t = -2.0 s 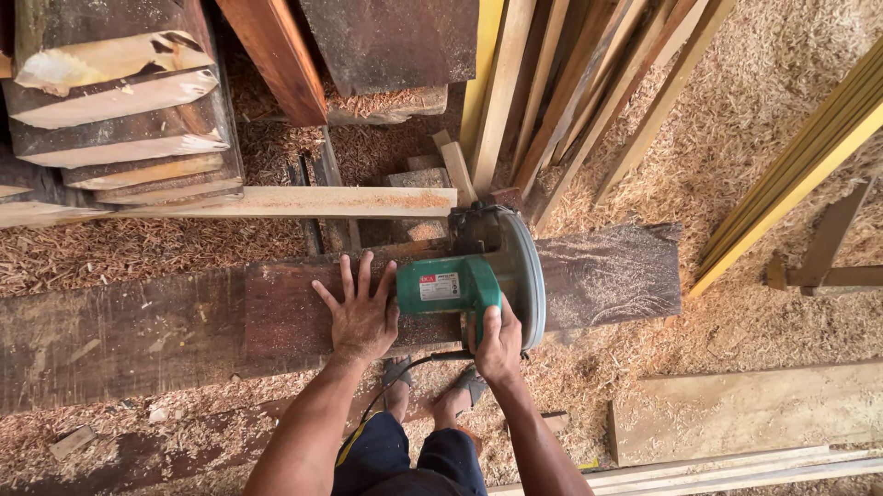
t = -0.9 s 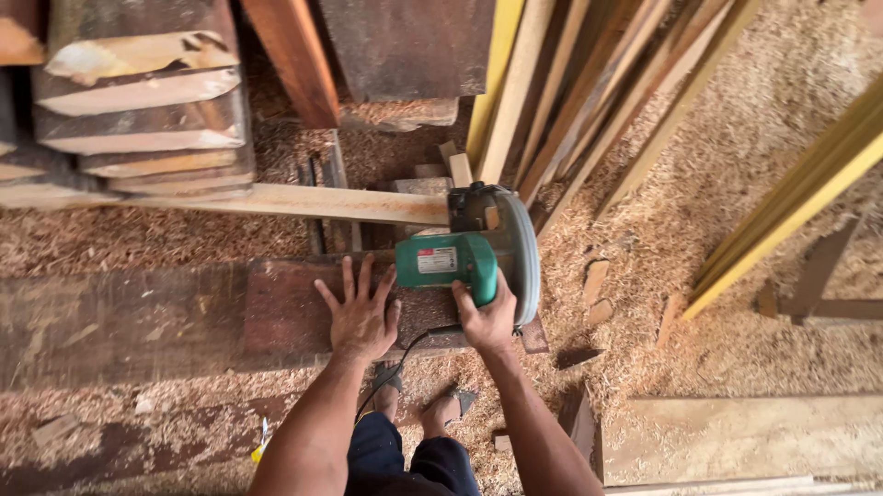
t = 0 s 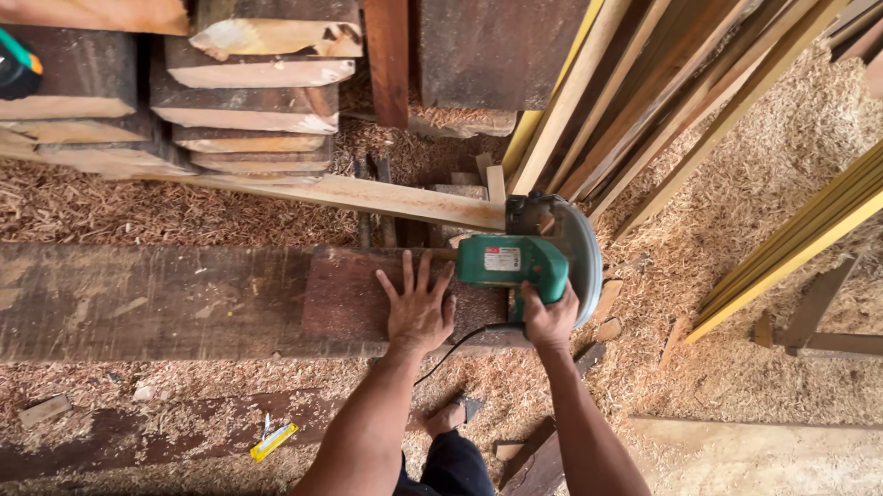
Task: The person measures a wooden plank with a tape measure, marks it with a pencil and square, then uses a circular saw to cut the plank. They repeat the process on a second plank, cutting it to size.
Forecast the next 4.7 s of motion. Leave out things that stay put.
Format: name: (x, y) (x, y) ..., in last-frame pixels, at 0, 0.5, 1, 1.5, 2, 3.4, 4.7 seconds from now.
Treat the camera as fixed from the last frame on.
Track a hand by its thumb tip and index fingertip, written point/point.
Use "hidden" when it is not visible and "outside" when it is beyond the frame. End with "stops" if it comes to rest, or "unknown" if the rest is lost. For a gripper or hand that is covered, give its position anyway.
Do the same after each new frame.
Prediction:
left hand: (455, 299)/(448, 263) (465, 324)/(445, 262) (438, 330)/(412, 251) (438, 328)/(410, 249) (420, 328)/(413, 250) (422, 331)/(414, 253) (415, 331)/(410, 254)

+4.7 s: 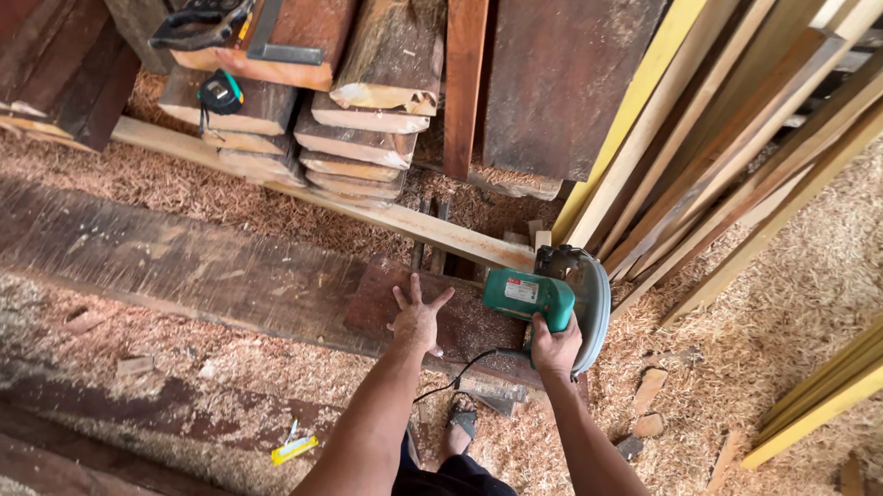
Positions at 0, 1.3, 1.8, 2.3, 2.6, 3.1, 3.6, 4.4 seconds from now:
green circular saw: (552, 299) (545, 299) (544, 299) (543, 300) (548, 304) (601, 353) (502, 308) (404, 282)
reddish-brown cut plank: (453, 320) (462, 325) (461, 324) (461, 328) (459, 328) (413, 317) (285, 288) (269, 286)
left hand: (439, 353)/(449, 286) (442, 368)/(455, 294) (402, 365)/(450, 297) (399, 369)/(446, 299) (426, 380)/(472, 309) (394, 365)/(439, 302) (259, 327)/(315, 271) (241, 271)/(203, 230)
right hand: (539, 314)/(547, 312) (556, 319)/(562, 322) (564, 322)/(562, 333) (552, 324)/(553, 330) (551, 326)/(551, 338) (592, 375)/(596, 382) (511, 329)/(515, 331) (391, 307)/(414, 292)

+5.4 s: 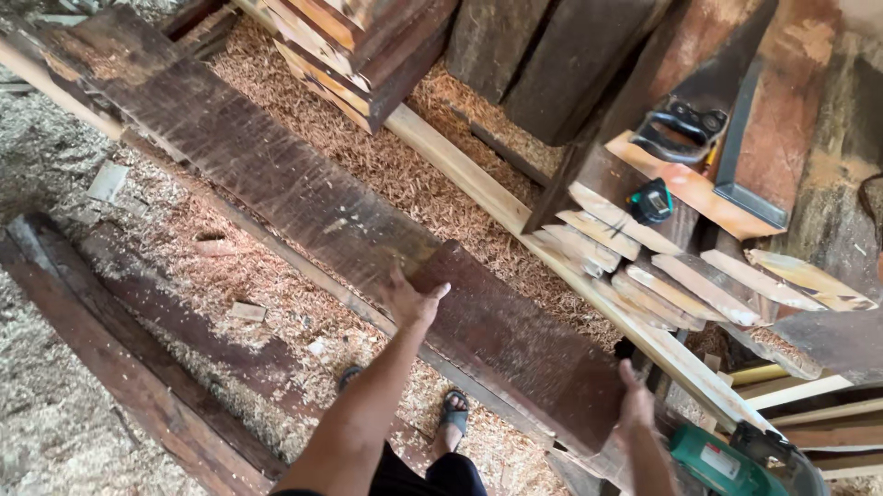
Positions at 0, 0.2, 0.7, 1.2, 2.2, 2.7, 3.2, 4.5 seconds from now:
reddish-brown cut plank: (517, 344) (526, 336) (471, 195) (389, 24) outside outside outside hidden
left hand: (447, 287)/(399, 264) (431, 275)/(420, 293) (413, 165)/(430, 169) outside outside outside outside (534, 383)/(547, 388)
right hand: (623, 358)/(625, 365) (636, 333)/(637, 341) (576, 274)/(587, 249) (413, 132)/(444, 116) outside/(421, 14) outside outside (536, 473)/(538, 448)

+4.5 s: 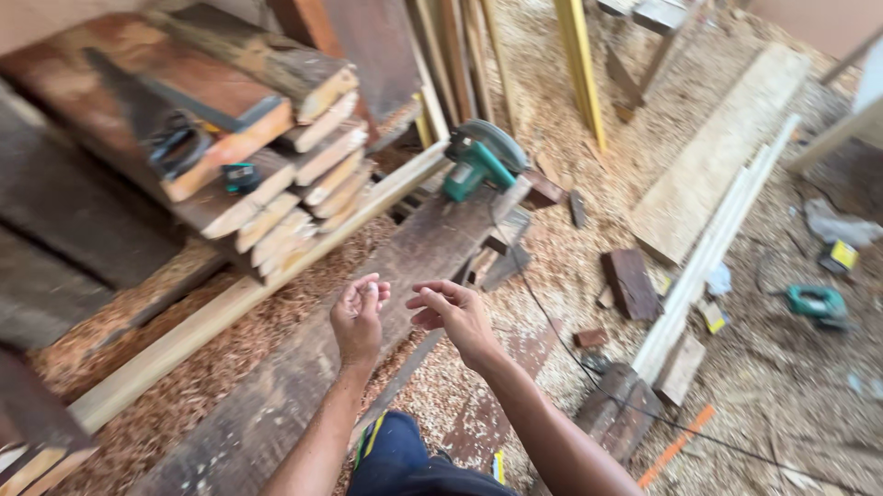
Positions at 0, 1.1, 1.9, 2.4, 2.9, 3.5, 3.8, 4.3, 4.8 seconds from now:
short dark wood offcut: (631, 282) (631, 282) (631, 282) (631, 282) (631, 282) (640, 269) (639, 236) (550, 153) (511, 119)
left hand: (370, 286)/(377, 277) (518, 176)/(521, 176) (618, 197)/(619, 201) (634, 230)/(632, 237) (646, 251)/(634, 261) (637, 258)/(614, 273) (637, 233)/(618, 252) (568, 151)/(531, 167) (507, 134)/(500, 149)
right hand: (426, 291)/(414, 289) (571, 171)/(559, 176) (655, 214)/(644, 220) (675, 265)/(662, 274) (650, 293)/(650, 311) (646, 280)/(645, 286) (652, 251)/(651, 253) (598, 158)/(599, 159) (541, 115)/(541, 116)

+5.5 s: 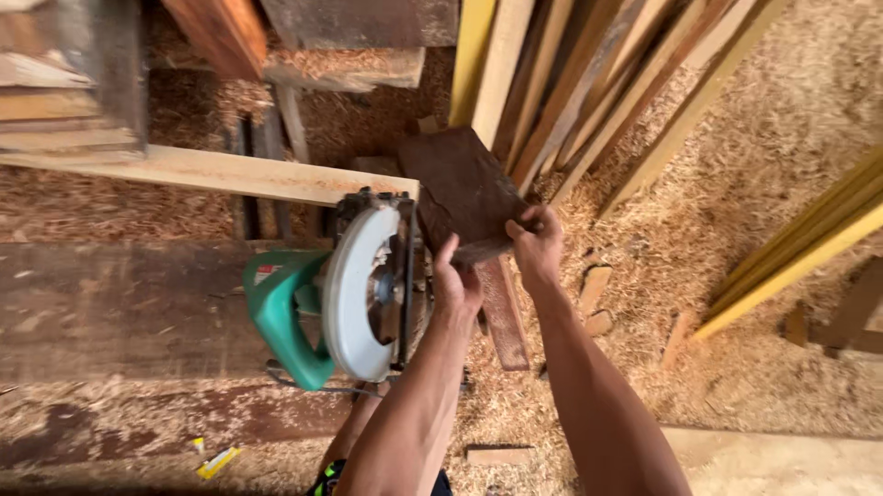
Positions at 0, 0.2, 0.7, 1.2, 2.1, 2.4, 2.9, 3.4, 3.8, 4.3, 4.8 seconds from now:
green circular saw: (342, 296) (342, 296) (342, 296) (342, 296) (336, 269) (343, 289) outside outside outside outside outside
left hand: (456, 225)/(465, 225) (449, 246)/(458, 262) (460, 283)/(457, 276) (315, 368)/(342, 333) outside/(26, 419) (82, 423)/(126, 378) (332, 426)/(355, 385) outside/(436, 483) outside/(445, 485) outside/(501, 479) outside/(482, 479)
right hand: (508, 223)/(520, 215) (496, 244)/(506, 210) (520, 317)/(528, 304) (412, 334)/(411, 316) (283, 263)/(333, 252) (303, 287)/(322, 279) outside/(395, 492) outside outside outside outside

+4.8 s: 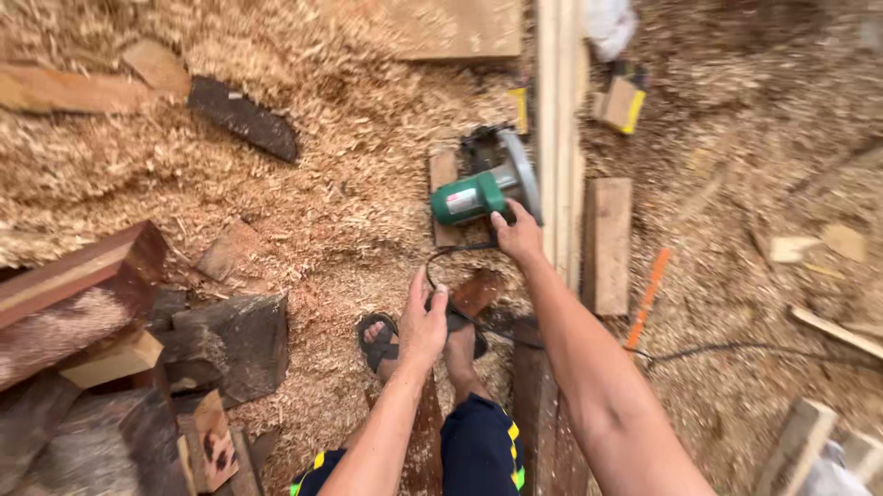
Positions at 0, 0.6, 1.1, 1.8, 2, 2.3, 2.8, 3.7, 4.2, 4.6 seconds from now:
green circular saw: (487, 186) (474, 201) (474, 201) (474, 201) (474, 201) (474, 201) (474, 201) (474, 201) (474, 201) hidden
left hand: (446, 276)/(420, 251) (455, 392)/(444, 328) outside/(551, 401) unknown
right hand: (483, 205)/(497, 190) (497, 453)/(487, 416) outside unknown

